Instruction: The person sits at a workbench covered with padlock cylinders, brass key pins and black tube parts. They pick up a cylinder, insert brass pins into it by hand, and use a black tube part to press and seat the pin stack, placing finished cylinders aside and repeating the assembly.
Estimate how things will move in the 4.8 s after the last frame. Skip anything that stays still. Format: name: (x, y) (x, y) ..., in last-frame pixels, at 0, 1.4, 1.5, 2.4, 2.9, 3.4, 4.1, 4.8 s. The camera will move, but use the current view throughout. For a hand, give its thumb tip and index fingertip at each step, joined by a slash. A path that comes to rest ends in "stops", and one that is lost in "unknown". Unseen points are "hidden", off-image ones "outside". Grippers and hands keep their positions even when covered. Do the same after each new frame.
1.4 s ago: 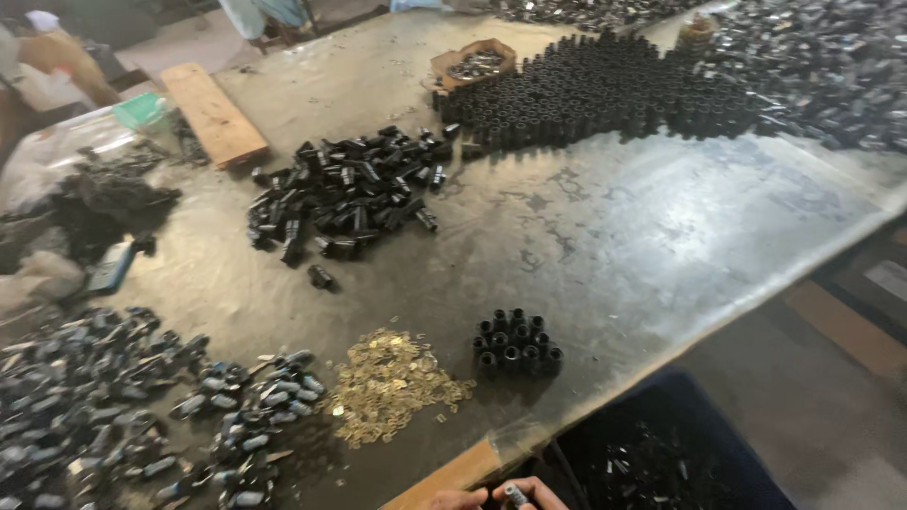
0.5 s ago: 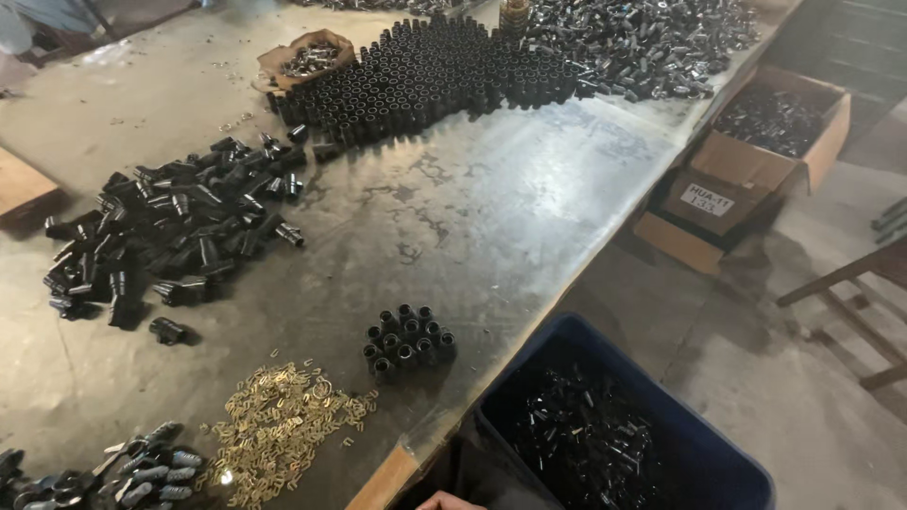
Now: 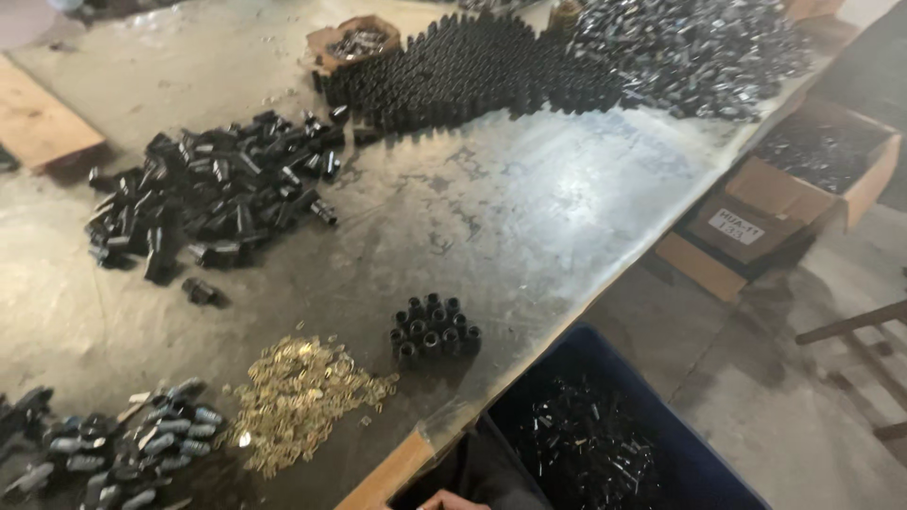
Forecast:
black tube housing: (471, 339) (471, 339) (471, 339) (471, 339) (480, 346) (495, 493) outside outside
left hand: (405, 482)/(393, 475) outside outside outside outside outside outside outside

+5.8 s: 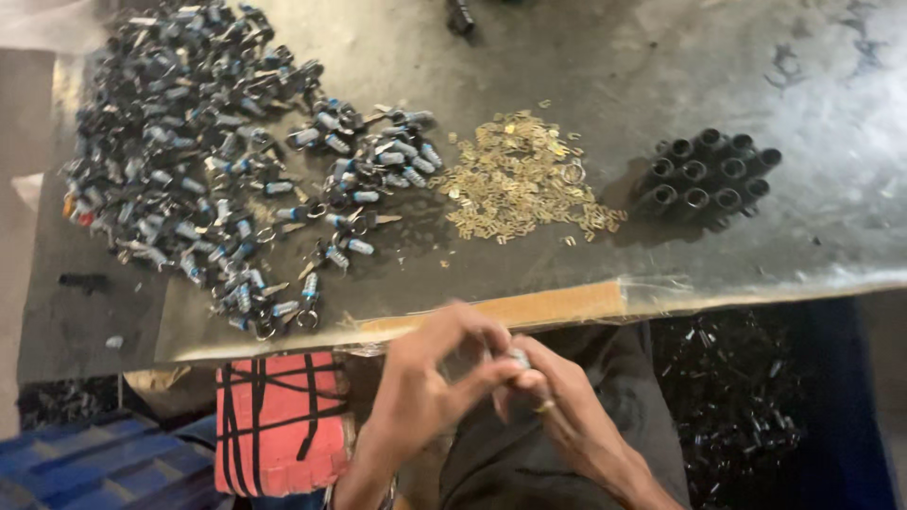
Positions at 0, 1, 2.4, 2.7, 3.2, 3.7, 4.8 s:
silver lock cylinder with key: (517, 360) (591, 374) (594, 377) (597, 380) (604, 398) (613, 400) (616, 396)
left hand: (503, 351)/(495, 329) (523, 314)/(503, 255) (566, 379)/(563, 371) (572, 390)/(574, 384) (576, 403)/(576, 397) (574, 399)/(572, 391) (593, 399)/(588, 385)
right hand: (525, 365)/(513, 358) (599, 382)/(573, 393) (602, 385)/(594, 385) (602, 391)/(595, 386) (610, 414)/(603, 409) (614, 410)/(614, 410) (636, 406)/(605, 407)

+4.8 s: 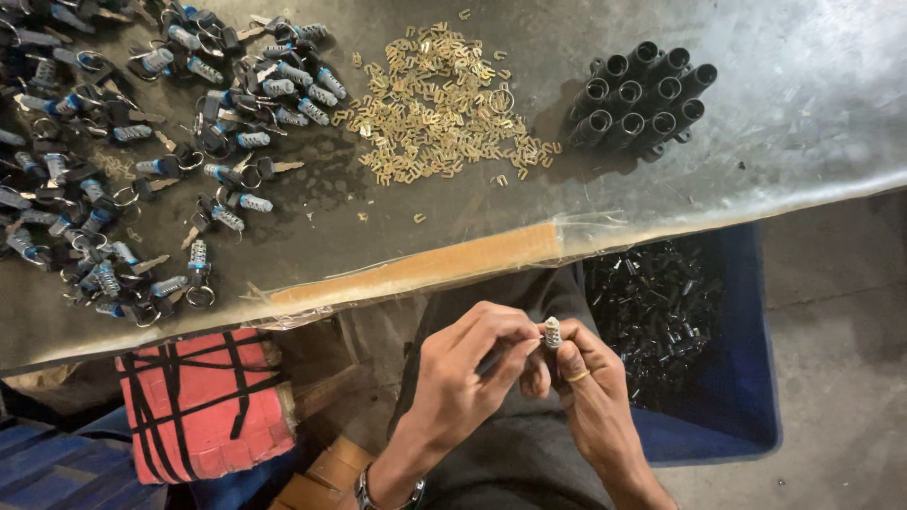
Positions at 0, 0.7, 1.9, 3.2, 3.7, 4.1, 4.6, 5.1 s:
silver lock cylinder with key: (551, 334) (548, 335) (497, 356) (568, 385) (584, 394) (595, 397) hidden hidden
silver lock cylinder with key: (255, 203) (255, 203) (255, 203) (255, 203) (255, 203) (255, 203) (359, 255) (462, 307)
black tube housing: (689, 113) (689, 113) (703, 117) (606, 406) (616, 399) (607, 399) hidden hidden
left hand: (530, 343)/(524, 330) (534, 342)/(531, 331) (491, 355)/(499, 353) (549, 395)/(535, 426) (565, 406)/(538, 411) (572, 412)/(564, 398) (298, 235)/(297, 204) (447, 318)/(432, 277)
right hand: (570, 342)/(541, 345) (562, 347)/(544, 346) (687, 125)/(719, 101) (639, 391)/(626, 380) (643, 385)/(632, 377) (629, 379)/(624, 380) (695, 340)/(740, 316) (479, 340)/(497, 284)

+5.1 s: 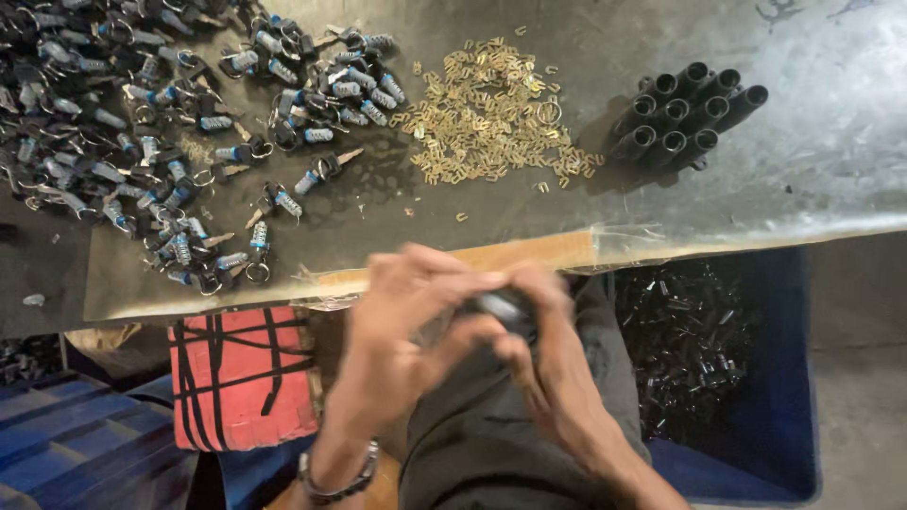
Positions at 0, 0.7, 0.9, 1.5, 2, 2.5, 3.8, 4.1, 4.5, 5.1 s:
silver lock cylinder with key: (496, 307) (579, 361) (587, 356) (569, 361) (573, 360) (572, 381) (573, 370) (573, 373) (578, 376) (593, 392)
black tube housing: (700, 144) (700, 144) (700, 144) (700, 144) (700, 144) (700, 144) (627, 378) (630, 378) (613, 381) (618, 395)
left hand: (483, 313)/(472, 272) (503, 351)/(513, 334) (551, 358)/(566, 331) (551, 356)/(548, 344) (557, 355)/(555, 345) (573, 382)/(578, 353) (538, 360)/(541, 403) (560, 382)/(580, 409) (561, 385)/(540, 407) (571, 400)/(557, 393)
right hand: (511, 339)/(532, 288) (578, 372)/(545, 360) (583, 375)/(556, 359) (576, 375)/(557, 366) (577, 378)/(564, 370) (574, 390)/(571, 389) (662, 386)/(644, 366) (668, 372)/(654, 363) (642, 375)/(632, 367) (638, 365)/(629, 375)

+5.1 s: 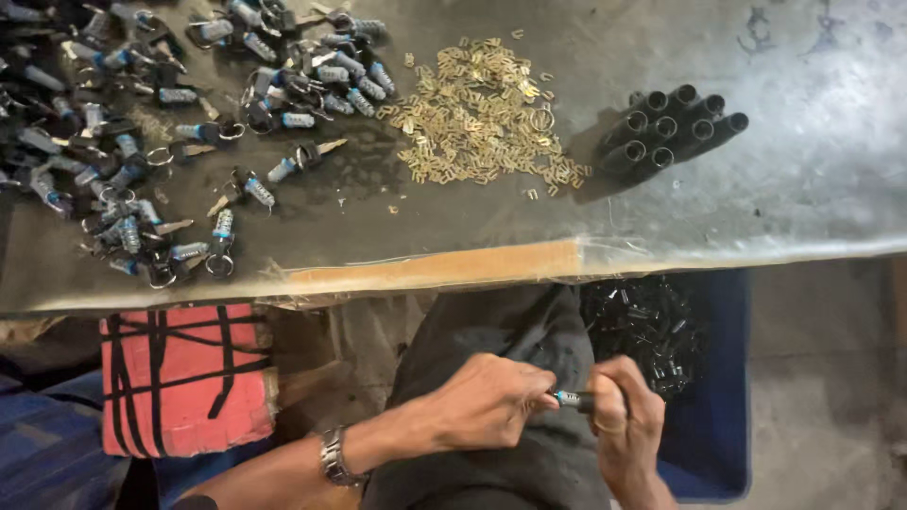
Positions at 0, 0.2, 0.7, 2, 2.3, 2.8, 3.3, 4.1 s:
silver lock cylinder with key: (565, 399) (574, 398) (588, 399) hidden hidden hidden hidden hidden
silver lock cylinder with key: (282, 170) (282, 170) (282, 170) (467, 303) (549, 344) (595, 359) (565, 338) (566, 344)
black tube housing: (588, 402) (602, 403) (618, 404) hidden hidden hidden hidden hidden
left hand: (542, 407)/(530, 399) (554, 407)/(534, 423) (571, 411)/(548, 423) (441, 297)/(444, 281) (511, 335)/(514, 319) (557, 271)/(539, 186) (486, 319)/(483, 314) (530, 343)/(529, 333)
right hand: (606, 373)/(596, 382) (625, 379)/(606, 388) (656, 398)/(635, 387) (498, 334)/(461, 308) (551, 351)/(559, 332) (581, 346)/(575, 339) (568, 350)/(546, 320) (580, 354)/(554, 347)

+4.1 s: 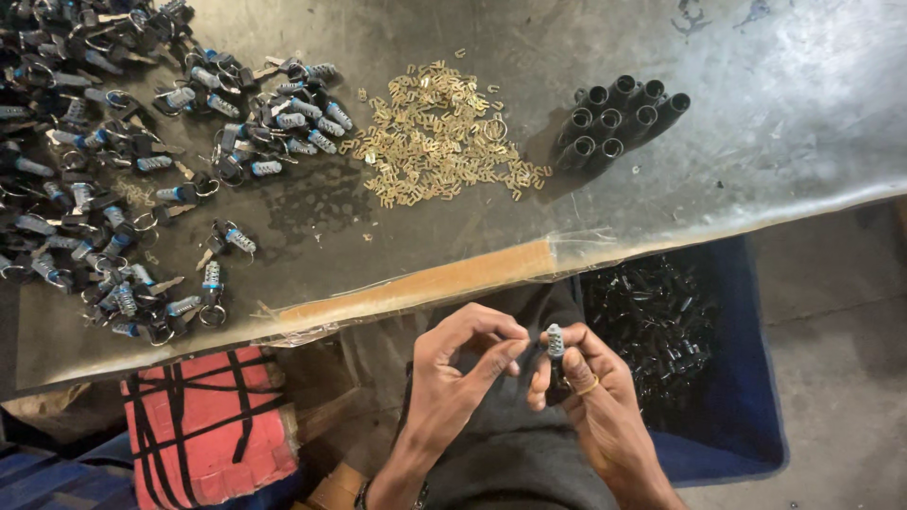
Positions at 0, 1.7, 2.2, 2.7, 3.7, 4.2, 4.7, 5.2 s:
silver lock cylinder with key: (554, 341) (423, 359) (460, 355) (431, 337) (510, 335) (548, 374) (563, 376) (577, 385)
black tube housing: (607, 153) (607, 153) (607, 153) (607, 153) (657, 336) (604, 375) (596, 373) (607, 383)
left hand: (517, 345)/(515, 336) (431, 370)/(441, 347) (457, 356)/(462, 349) (434, 341)/(441, 336) (489, 343)/(525, 322) (522, 377)/(535, 418) (553, 390)/(528, 395) (556, 399)/(536, 396)
right hand: (570, 349)/(546, 345) outside/(562, 468) unknown

